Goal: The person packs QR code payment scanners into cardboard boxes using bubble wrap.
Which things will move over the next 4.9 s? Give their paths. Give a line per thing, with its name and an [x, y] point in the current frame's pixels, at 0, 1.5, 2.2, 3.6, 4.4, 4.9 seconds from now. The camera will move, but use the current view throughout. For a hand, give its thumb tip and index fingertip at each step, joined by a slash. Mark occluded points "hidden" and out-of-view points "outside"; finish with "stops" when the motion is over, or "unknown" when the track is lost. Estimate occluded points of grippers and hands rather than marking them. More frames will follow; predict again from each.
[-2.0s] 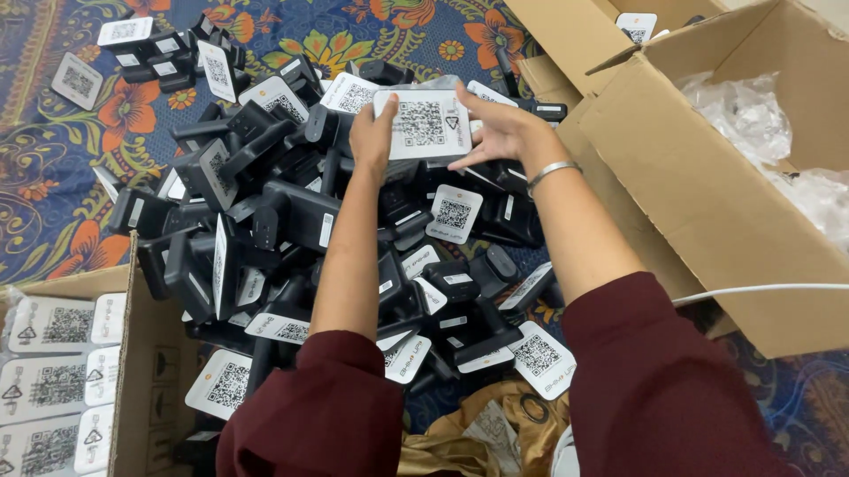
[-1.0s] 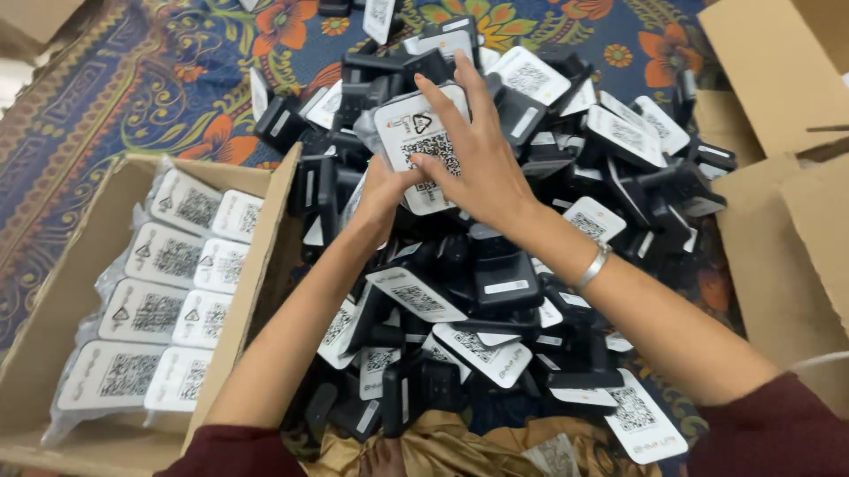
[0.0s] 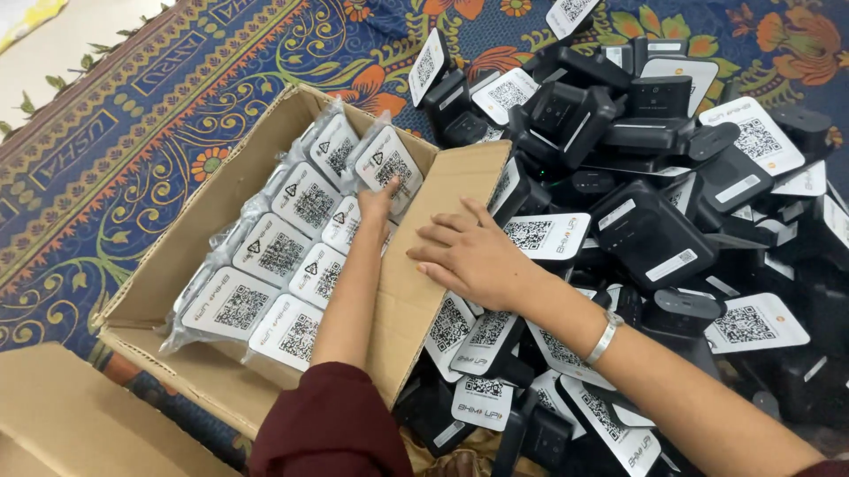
bagged QR code scanner: [386, 166] hidden hidden [449, 182] stops
clear plastic bag: hidden hidden hidden [769, 241] [814, 249] outside
left hand: [398, 177]/[389, 173] outside outside [794, 180]/[788, 190] [747, 180]/[761, 161] outside/[828, 194]
right hand: [426, 270]/[414, 253] outside outside outside outside outside

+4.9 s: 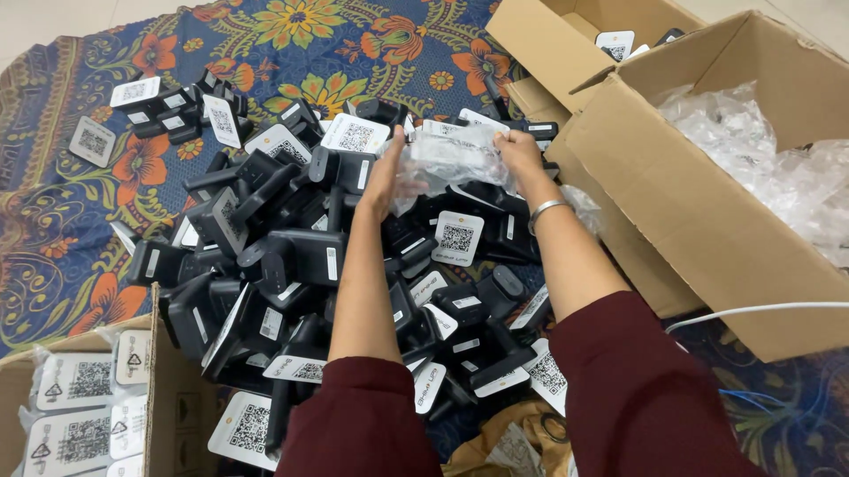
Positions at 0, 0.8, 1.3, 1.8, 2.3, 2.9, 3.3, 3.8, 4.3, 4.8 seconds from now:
black QR code scanner with white face: [531, 310] [531, 310] [531, 310] [531, 310] [531, 310] [560, 279] [534, 168] [496, 105] [452, 120] [483, 152]
clear plastic bag: [448, 159] [417, 155] [458, 134] [501, 160] [522, 200] [524, 177] [465, 157] [453, 187] [448, 205] [458, 216]
left hand: [391, 129]/[407, 146] [352, 145]/[349, 143] [444, 109]/[451, 133] [473, 149]/[486, 130] [529, 168]/[537, 163] [502, 162]/[517, 141] [421, 149]/[447, 120] [393, 164]/[421, 149] [403, 155]/[415, 150] [421, 164]/[445, 135]
right hand: [495, 134]/[492, 146] [508, 124]/[506, 159] [486, 146]/[478, 150] [521, 158]/[511, 166] [553, 239]/[554, 252] [552, 284]/[538, 289] [537, 164]/[534, 145] [526, 100]/[518, 103] [503, 86]/[478, 95] [510, 107]/[504, 130]

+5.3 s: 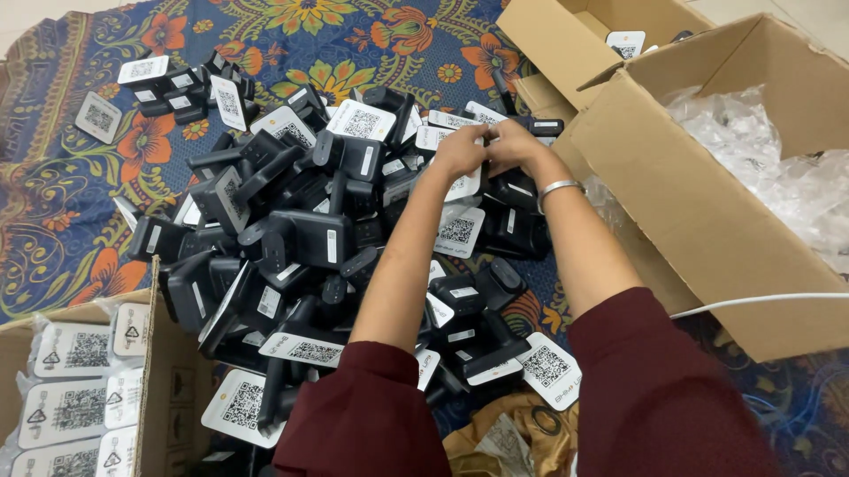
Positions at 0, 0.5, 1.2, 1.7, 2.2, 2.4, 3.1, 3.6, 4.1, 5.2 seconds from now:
black QR code scanner with white face: [463, 183] [432, 202] [412, 226] [407, 232] [412, 225] [416, 224] [433, 210] [437, 223] [428, 229] [434, 194]
clear plastic bag: [459, 201] [439, 205] [424, 219] [425, 212] [430, 203] [430, 203] [435, 201] [436, 213] [424, 219] [445, 203]
left hand: [480, 151]/[487, 127] [453, 143]/[460, 119] [430, 164]/[441, 160] [421, 161]/[415, 163] [410, 156]/[415, 167] [421, 152]/[428, 152] [430, 171]/[427, 179] [427, 171]/[412, 182] [397, 160]/[414, 179] [397, 103]/[401, 118]
right hand: [476, 156]/[474, 150] [449, 167]/[451, 157] [427, 189]/[424, 187] [458, 189]/[460, 180] [466, 191]/[484, 166] [437, 204]/[461, 194] [448, 163]/[440, 167] [437, 164]/[429, 170] [416, 168]/[409, 174] [437, 153]/[427, 149]

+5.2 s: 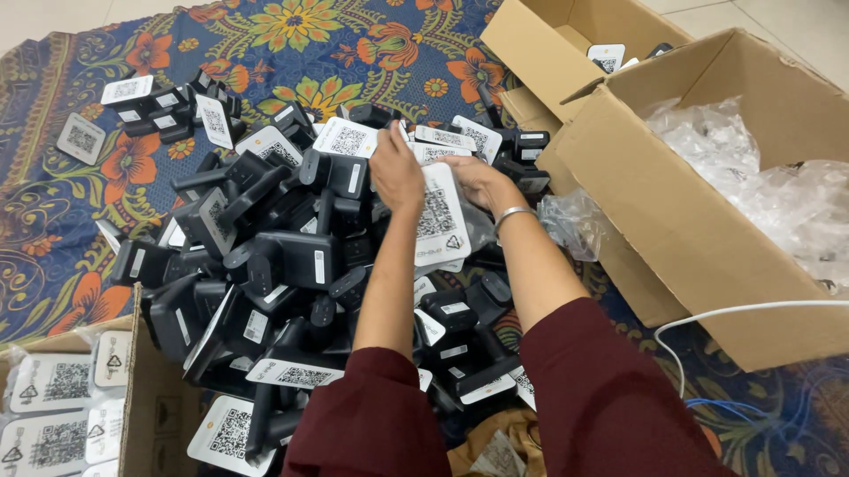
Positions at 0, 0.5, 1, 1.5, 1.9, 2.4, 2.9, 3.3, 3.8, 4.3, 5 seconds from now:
black QR code scanner with white face: [436, 215] [411, 229] [456, 229] [446, 156] [417, 148] [249, 124] outside [51, 461] [111, 440] [105, 444] [106, 446]
clear plastic bag: [443, 219] [414, 232] [457, 241] [440, 149] [412, 140] [239, 128] outside [43, 464] [104, 442] stops
left hand: [394, 122]/[398, 137] [365, 166]/[359, 189] [439, 190]/[428, 207] [428, 183]/[409, 169] [440, 180]/[428, 163] [303, 129]/[276, 127] [27, 320]/[33, 337] [125, 456]/[113, 475] [167, 452]/[164, 468] [157, 457]/[159, 476] [140, 428]/[141, 442]
right hand: [434, 169]/[424, 164] [402, 212]/[407, 213] [435, 202]/[442, 219] [429, 167]/[432, 170] [445, 175]/[442, 137] [336, 169]/[355, 146] [160, 402]/[85, 376] [160, 407]/[125, 428] [165, 411]/[123, 434] [169, 415]/[127, 436] [175, 425]/[116, 440]

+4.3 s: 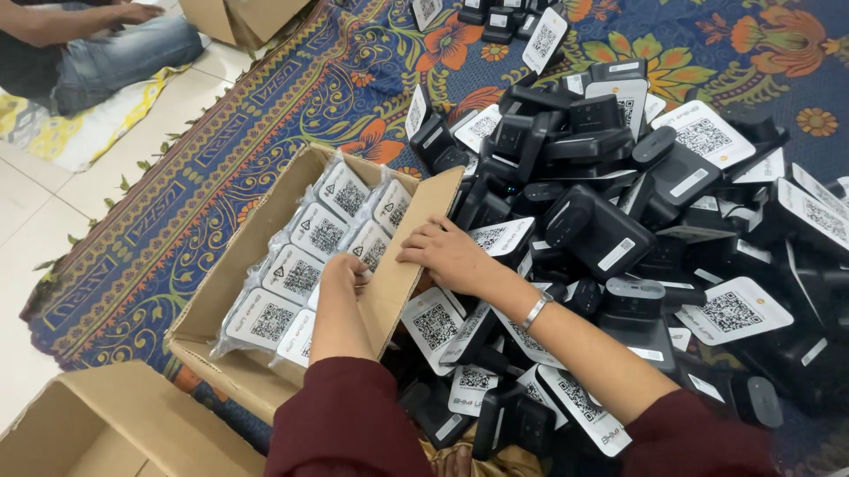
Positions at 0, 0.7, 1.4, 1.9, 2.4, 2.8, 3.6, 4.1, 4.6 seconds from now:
black QR code scanner with white face: [367, 249] [376, 253] [385, 257] stops
clear plastic bag: [365, 246] [374, 250] [385, 254] stops
clear plastic bag: outside outside outside outside outside outside [785, 216] [790, 226] [782, 234]
left hand: [370, 279]/[362, 292] [378, 252]/[370, 261] [835, 240]/[812, 221] outside [842, 309]/[801, 295] [811, 229]/[760, 233] [714, 176]/[700, 180] [707, 178]/[691, 180] [685, 166]/[664, 174]
right hand: [432, 267]/[402, 260] [432, 278]/[398, 258] [810, 283]/outside outside outside outside outside outside outside

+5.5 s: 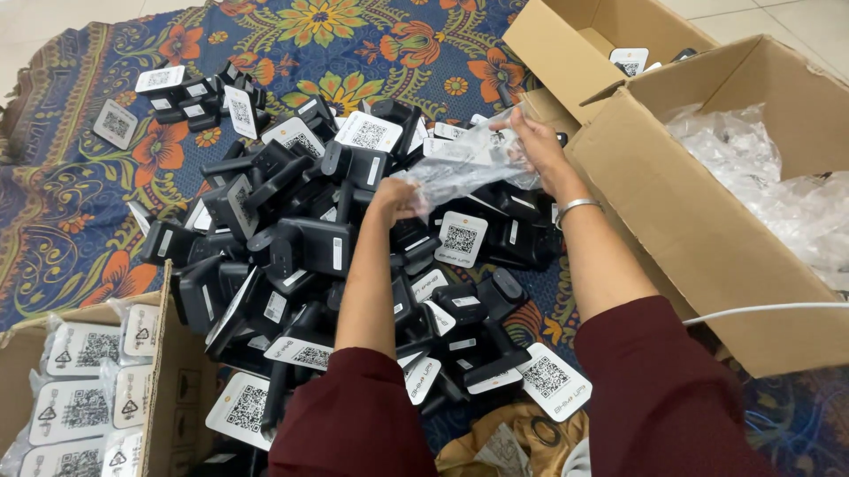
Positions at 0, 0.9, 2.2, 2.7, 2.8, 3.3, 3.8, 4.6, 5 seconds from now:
black QR code scanner with white face: [552, 382] [552, 382] [567, 395] [551, 209] [545, 168] [504, 120] [483, 138] [424, 187] [451, 221]
clear plastic bag: [467, 166] [437, 195] [477, 236] [472, 223] [465, 217] [449, 208] [444, 201] [424, 189] [462, 220]
left hand: [418, 182]/[415, 190] [518, 136]/[482, 121] [554, 248]/[557, 245] [481, 199]/[486, 192] [476, 184]/[476, 178] [445, 163]/[446, 143] [434, 132]/[440, 122] [467, 144]/[473, 124] [466, 153]/[468, 135]
right hand: [516, 110]/[494, 127] [521, 108]/[483, 135] [549, 385]/[557, 348] [561, 192]/[561, 199] [565, 158]/[559, 166] [544, 115]/[521, 118] [525, 120]/[506, 133] [462, 166]/[462, 176] [458, 173]/[460, 180]

